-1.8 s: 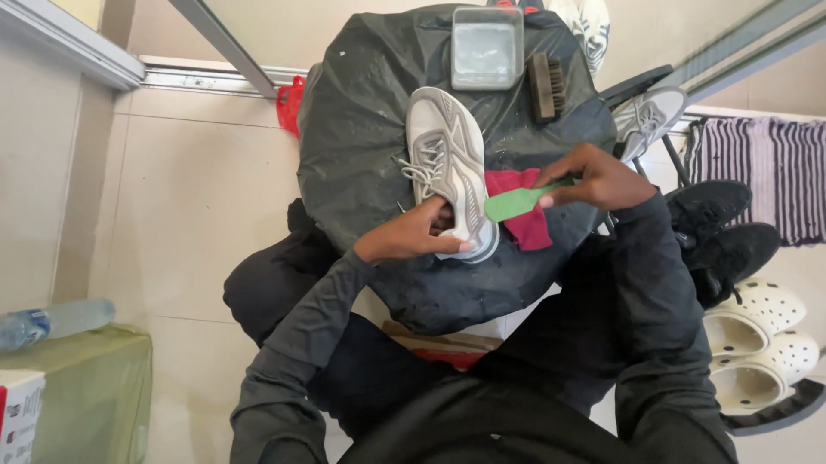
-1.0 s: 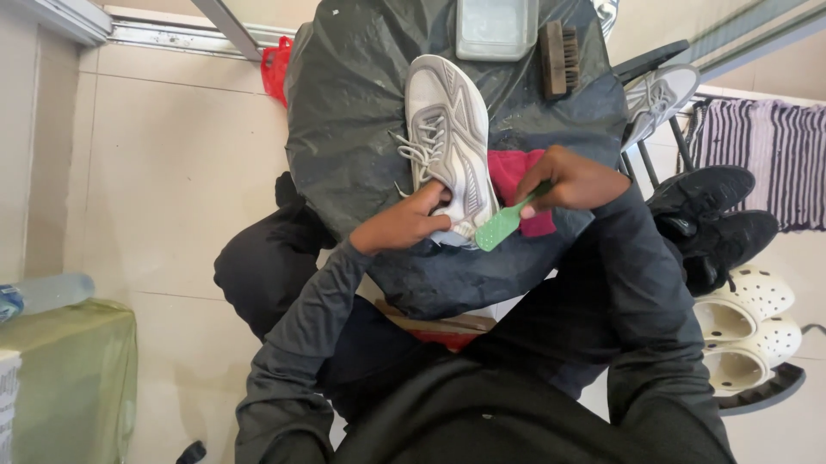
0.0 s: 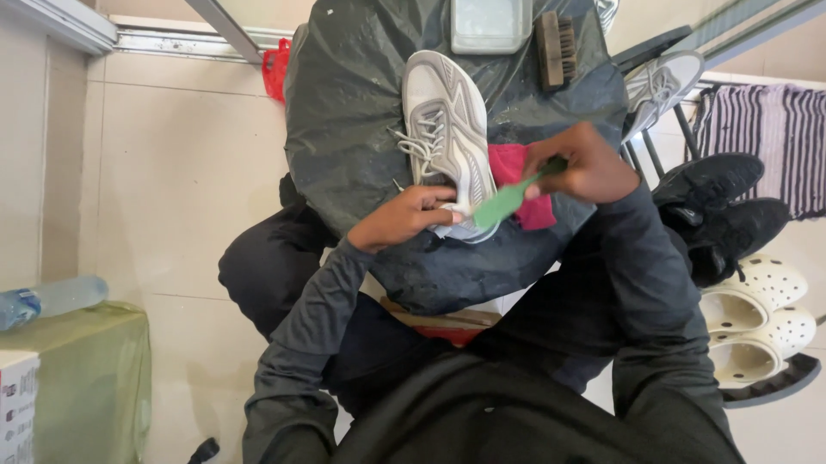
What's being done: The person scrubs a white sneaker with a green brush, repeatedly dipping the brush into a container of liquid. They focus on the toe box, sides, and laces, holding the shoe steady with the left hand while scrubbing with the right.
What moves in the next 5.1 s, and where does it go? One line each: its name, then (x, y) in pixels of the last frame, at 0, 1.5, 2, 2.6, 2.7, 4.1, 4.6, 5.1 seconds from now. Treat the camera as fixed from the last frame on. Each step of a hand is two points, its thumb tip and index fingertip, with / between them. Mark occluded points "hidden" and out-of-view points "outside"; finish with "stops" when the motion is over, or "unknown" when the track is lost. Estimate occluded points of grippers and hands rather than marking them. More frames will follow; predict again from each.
green scrubbing brush: (510, 197) (512, 214) (517, 209) (506, 222) (518, 192) (488, 95) (489, 95) (490, 104)
white and grey sneaker: (448, 142) (448, 157) (451, 162) (451, 158) (451, 156) (451, 136) stops
left hand: (455, 216)/(461, 214) (465, 213)/(478, 200) (469, 212)/(480, 196) (470, 207)/(482, 201) (469, 201)/(482, 198) (470, 179)/(438, 199) (470, 179)/(440, 201) (471, 180)/(444, 203)
right hand: (519, 199)/(520, 184) (519, 219)/(531, 205) (529, 216)/(539, 205) (519, 227)/(527, 213) (527, 206)/(537, 192) (501, 91)/(518, 93) (504, 91)/(519, 89) (505, 100)/(523, 103)

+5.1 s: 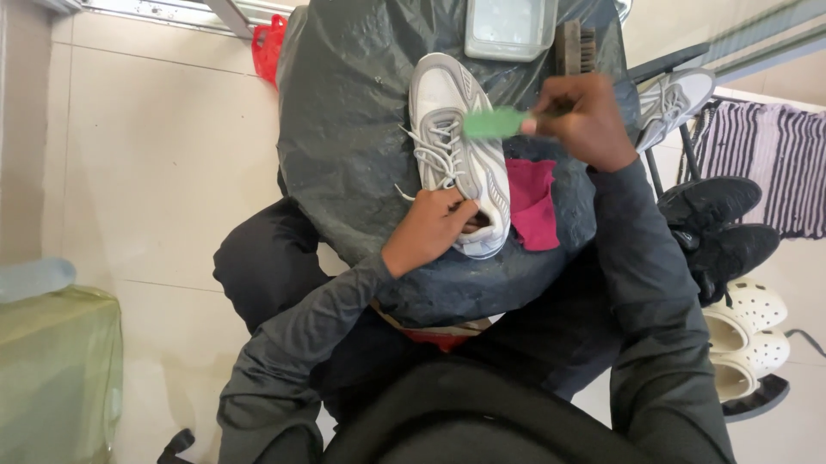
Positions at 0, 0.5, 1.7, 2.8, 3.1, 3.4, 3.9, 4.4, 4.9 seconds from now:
green scrubbing brush: (503, 124) (539, 49) (537, 13) (561, 9) (559, 54) (530, 115) (511, 121) (505, 126) (482, 125)
white and grey sneaker: (460, 153) (460, 153) (466, 155) (497, 167) (488, 170) (478, 162) (474, 160) (468, 166) (466, 167)
left hand: (477, 202)/(447, 224) (482, 203)/(461, 224) (457, 203)/(480, 165) (470, 188)/(501, 186) (456, 191)/(488, 185) (451, 188)/(484, 181) (470, 208)/(476, 189) (480, 208)/(483, 194) (479, 207)/(483, 195)
right hand: (519, 121)/(539, 126) (550, 65)/(568, 69) (540, 27)/(550, 14) (566, 38)/(578, 6) (573, 75)/(581, 46) (549, 122)/(548, 101) (523, 122)/(529, 109) (515, 130)/(524, 117) (490, 131)/(502, 122)

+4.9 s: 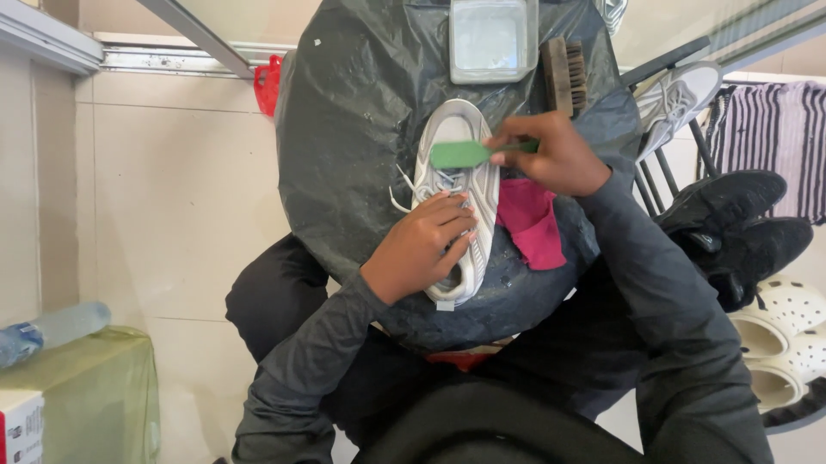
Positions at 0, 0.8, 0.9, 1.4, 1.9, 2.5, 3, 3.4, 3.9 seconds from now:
green scrubbing brush: (471, 153) (459, 163) (469, 130) (480, 135) (483, 145) (498, 106) (481, 108) (449, 155) (452, 151)
right hand: (480, 158)/(491, 148) (470, 166)/(476, 158) (482, 139)/(490, 132) (495, 144)/(505, 132) (515, 140)/(503, 140) (520, 113)/(526, 113) (506, 118)/(506, 121) (467, 157)/(480, 155) (474, 155)/(477, 148)

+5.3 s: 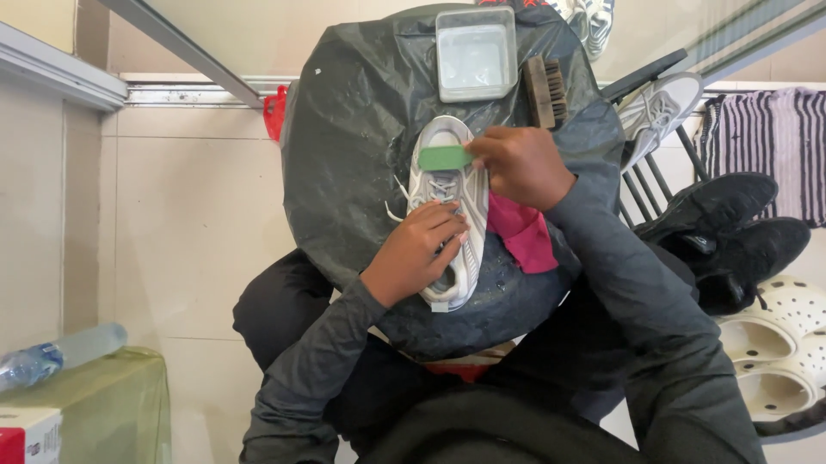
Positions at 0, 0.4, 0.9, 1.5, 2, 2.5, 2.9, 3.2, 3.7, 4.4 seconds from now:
green scrubbing brush: (450, 157) (466, 133) (481, 135) (488, 156) (492, 148) (493, 144) (488, 164) (485, 134) (480, 126) (446, 164)
left hand: (464, 238)/(468, 232) (467, 236)/(470, 219) (464, 232)/(443, 180) (462, 233)/(427, 175) (463, 232)/(427, 174) (463, 232)/(427, 174) (462, 233)/(427, 175) (462, 234)/(427, 175) (464, 233)/(427, 176) (462, 227)/(453, 198)
right hand: (477, 162)/(474, 156) (493, 138)/(490, 133) (500, 139)/(503, 130) (505, 157)/(509, 142) (510, 150)/(508, 138) (511, 145)/(511, 131) (507, 154)/(507, 142) (508, 133)/(507, 126) (499, 135)/(506, 129) (467, 163)/(464, 153)

